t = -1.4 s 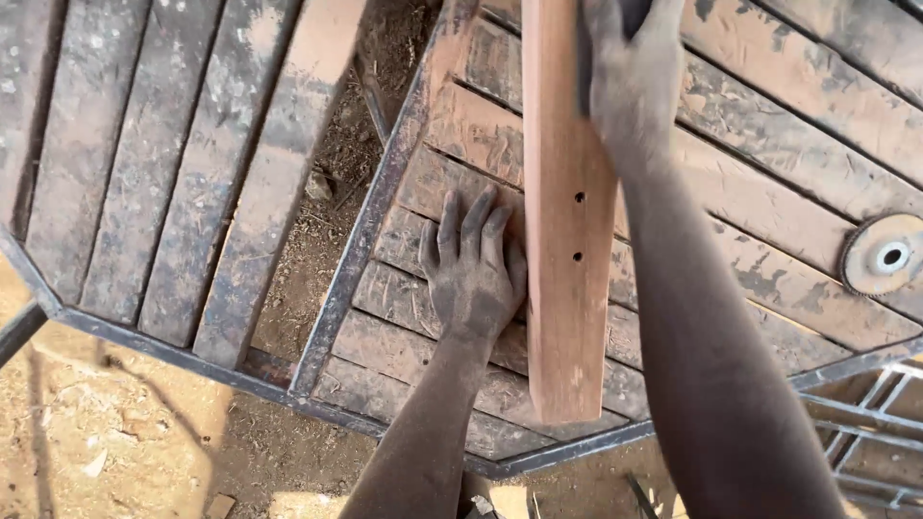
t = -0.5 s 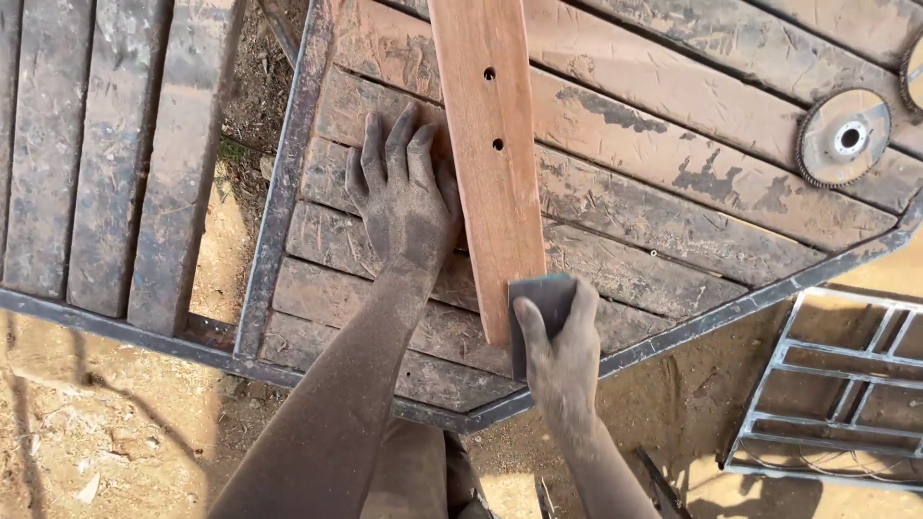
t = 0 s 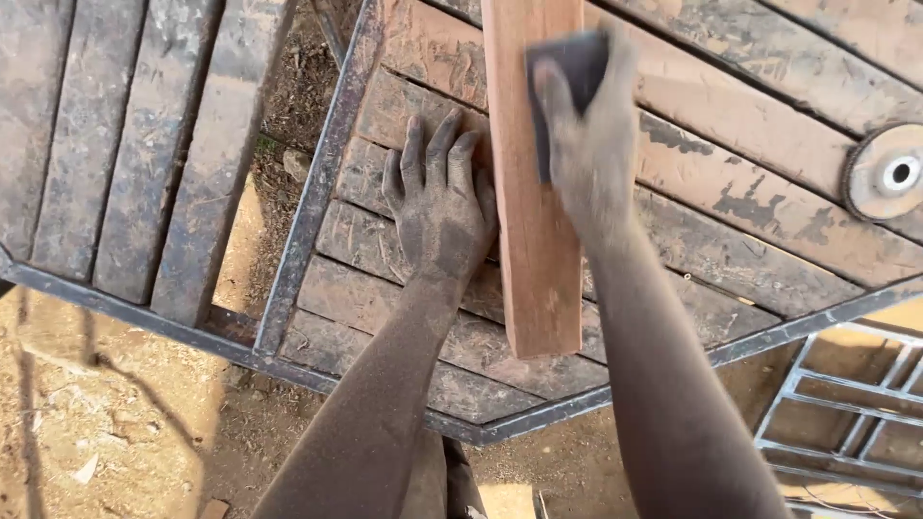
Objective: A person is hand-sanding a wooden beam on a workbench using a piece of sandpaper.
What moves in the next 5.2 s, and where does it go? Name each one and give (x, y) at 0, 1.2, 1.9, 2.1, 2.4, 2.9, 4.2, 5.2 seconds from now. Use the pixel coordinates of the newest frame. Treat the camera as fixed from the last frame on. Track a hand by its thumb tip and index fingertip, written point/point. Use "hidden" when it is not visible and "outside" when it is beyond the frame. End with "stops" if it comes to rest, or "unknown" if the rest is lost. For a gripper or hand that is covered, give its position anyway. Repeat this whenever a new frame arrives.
wooden beam with drilled holes: (531, 130) (523, 59) (515, 29) (529, 53) (525, 61) (514, 102) (511, 107) (487, 227)
dark piece of sandpaper: (568, 84) outside (529, 8) outside (527, 225) outside (505, 153) (465, 53)
left hand: (479, 166)/(473, 138) (472, 143)/(467, 108) (465, 149)/(468, 96) (473, 153)/(472, 109) (466, 151)/(464, 104) (470, 154)/(464, 115) (478, 184)/(469, 151) (453, 351)/(453, 317)
right hand: (541, 68)/(598, 26) outside outside outside (518, 230)/(577, 178) outside (469, 156)/(551, 98) (468, 63)/outside

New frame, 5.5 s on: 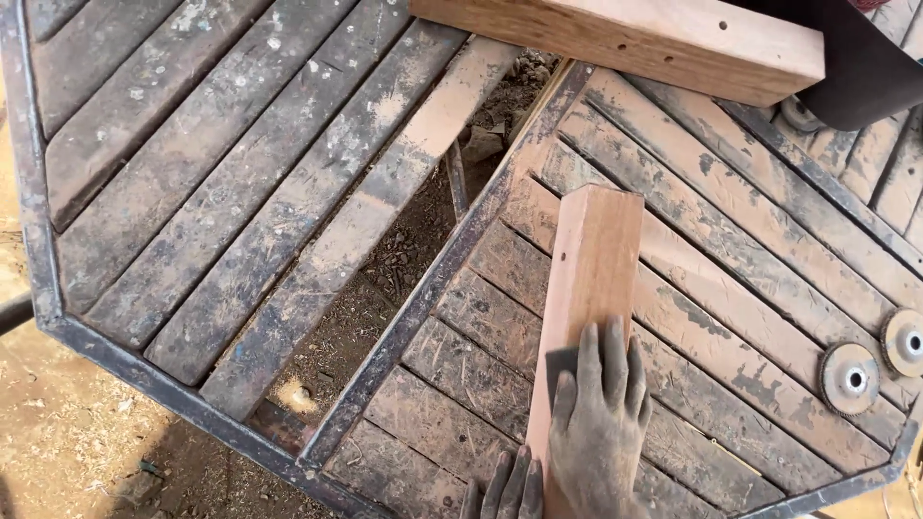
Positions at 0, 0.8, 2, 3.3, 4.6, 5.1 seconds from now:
wooden beam with drilled holes: (584, 324) (602, 386) (655, 413) (686, 395) (674, 404) (662, 417)
dark piece of sandpaper: (565, 369) (651, 195) outside (739, 344) (709, 433) (708, 431)
left hand: (533, 492)/(536, 462) (614, 511)/(538, 430) (659, 388)/(631, 361) (675, 403)/(664, 350) (668, 396)/(642, 347) (652, 389)/(623, 343)
right hand: (568, 366)/(595, 319) (626, 202)/(650, 167) outside/(706, 487) (732, 356)/(748, 323) (710, 463)/(710, 413) (714, 459)/(705, 413)

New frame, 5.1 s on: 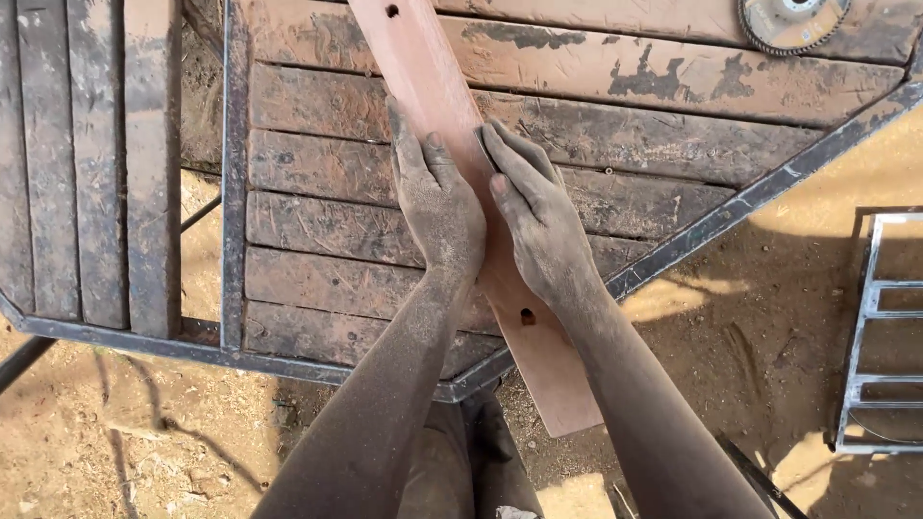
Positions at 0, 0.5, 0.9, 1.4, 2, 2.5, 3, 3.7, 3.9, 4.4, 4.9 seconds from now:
wooden beam with drilled holes: (476, 166) (503, 224) (507, 241) (507, 243) (498, 252) (506, 245) (488, 211) (471, 154) (464, 138) (468, 159) (482, 150)
dark piece of sandpaper: (486, 150) (547, 290) (564, 347) (563, 315) (613, 408) (615, 402) (568, 392) outside outside (505, 165) (562, 417)
left hand: (428, 138)/(391, 106) (517, 136)/(396, 121) (497, 139)/(413, 114) (491, 140)/(416, 117) (491, 140)/(435, 120) (500, 134)/(422, 116) (433, 139)/(405, 108) (422, 149)/(422, 128) (426, 146)/(415, 118) (426, 149)/(417, 122) (531, 150)/(413, 87)
right hand: (495, 177)/(486, 132) (551, 313)/(548, 266) (574, 379)/(565, 330) (577, 344)/(562, 296) (619, 456)/(610, 412) (613, 449)/(601, 409) (580, 428)/(565, 380) (450, 20)/outside outside (509, 199)/(509, 160) (562, 436)/(559, 409)

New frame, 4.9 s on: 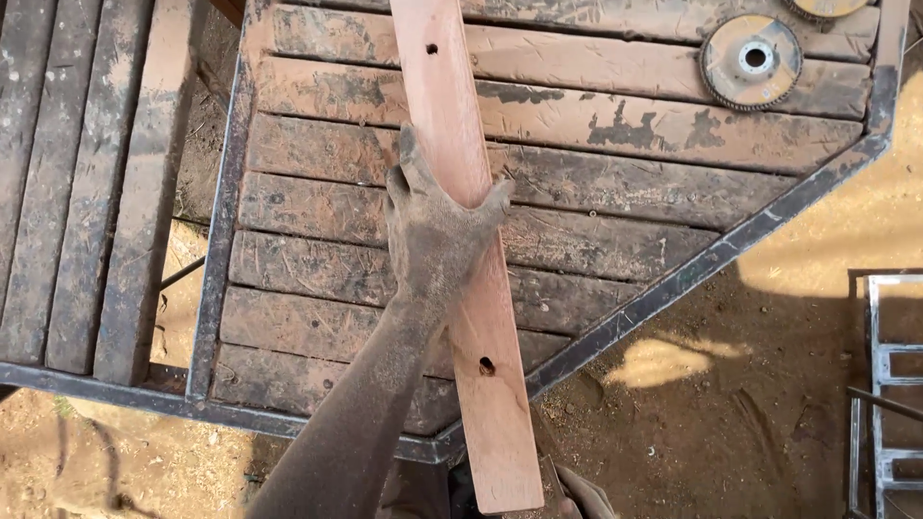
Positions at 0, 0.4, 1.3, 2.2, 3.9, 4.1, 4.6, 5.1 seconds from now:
wooden beam with drilled holes: (461, 187) (424, 224) (395, 225) (387, 219) (389, 229) (379, 223) (321, 237) (323, 259)
dark piece of sandpaper: (557, 483) (539, 457) (447, 469) (423, 349) (465, 459) (457, 467) (538, 480) (505, 492)
left hand: (509, 187)/(397, 129) (396, 197)/(366, 165) (395, 239)/(345, 214) (360, 242)/(347, 211) (450, 258)/(331, 196) (418, 253)/(324, 196) (301, 301)/(324, 302) (319, 478)/(325, 426)
right hand: (556, 505)/(553, 474) (562, 500)/(555, 461) outside/(442, 475) (423, 388)/(421, 340) (458, 485)/(463, 443) (471, 503)/(464, 457) (553, 495)/(545, 459) (519, 499)/(516, 456)

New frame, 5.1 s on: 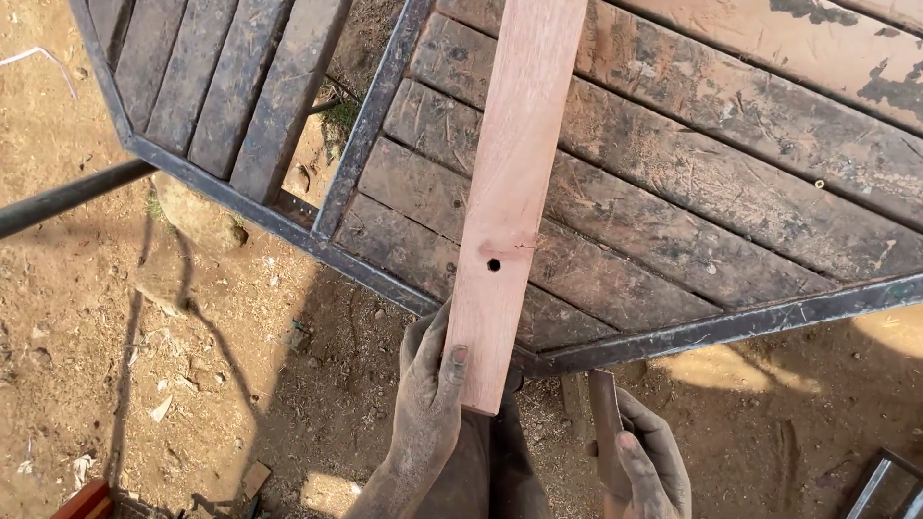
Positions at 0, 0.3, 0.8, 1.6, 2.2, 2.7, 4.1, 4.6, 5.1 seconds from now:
wooden beam with drilled holes: (519, 130) (527, 135) (550, 86) (555, 101) (544, 110) (545, 78) (577, 12) (562, 27) (556, 56)
dark piece of sandpaper: (606, 425) (595, 426) (603, 349) (587, 322) (578, 307) (565, 310) (574, 234) (556, 256) (585, 207)
left hand: (459, 347)/(455, 301) (477, 328)/(462, 286) (495, 230)/(506, 175) (497, 222)/(515, 192) (508, 248)/(507, 186) (532, 250)/(504, 181) (542, 236)/(512, 146) (549, 248)/(503, 144) (549, 249)/(500, 148)
right hand: (627, 437)/(621, 398) (613, 439)/(608, 400) (609, 388)/(615, 334) (598, 292)/(601, 256) (590, 275)/(616, 253) (569, 264)/(598, 266) (568, 199)/(587, 195) (558, 187)/(581, 189) (607, 139)/(621, 145)

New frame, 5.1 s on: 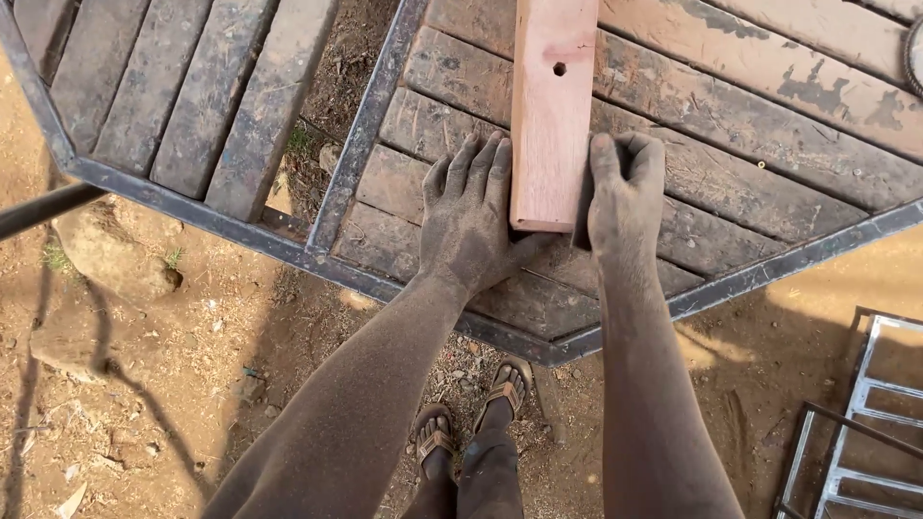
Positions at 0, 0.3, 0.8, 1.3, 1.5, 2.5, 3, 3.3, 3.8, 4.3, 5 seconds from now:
wooden beam with drilled holes: (557, 58) (560, 51) (558, 24) (559, 20) (562, 35) (554, 10) (555, 12) (553, 27) outside outside outside
dark piece of sandpaper: (588, 195) (604, 242) (565, 248) (573, 187) (581, 136) (561, 181) (550, 237) (570, 158) (589, 5) (590, 31) outside
left hand: (557, 238)/(509, 145) (558, 233)/(511, 138) (553, 236)/(508, 142) (545, 234)/(511, 140) (551, 230)/(512, 143) (539, 231)/(503, 143) (537, 230)/(504, 142) (553, 233)/(502, 141) (556, 212)/(503, 133) (563, 210)/(505, 124) (504, 159)/(507, 132)
right hand: (605, 131)/(616, 136) (643, 186)/(640, 190) (572, 195)/(589, 202) (582, 126)/(600, 134) (592, 79)/(609, 82) (561, 130)/(588, 127) (553, 176)/(606, 172) (565, 109)/(599, 122) outside outside outside

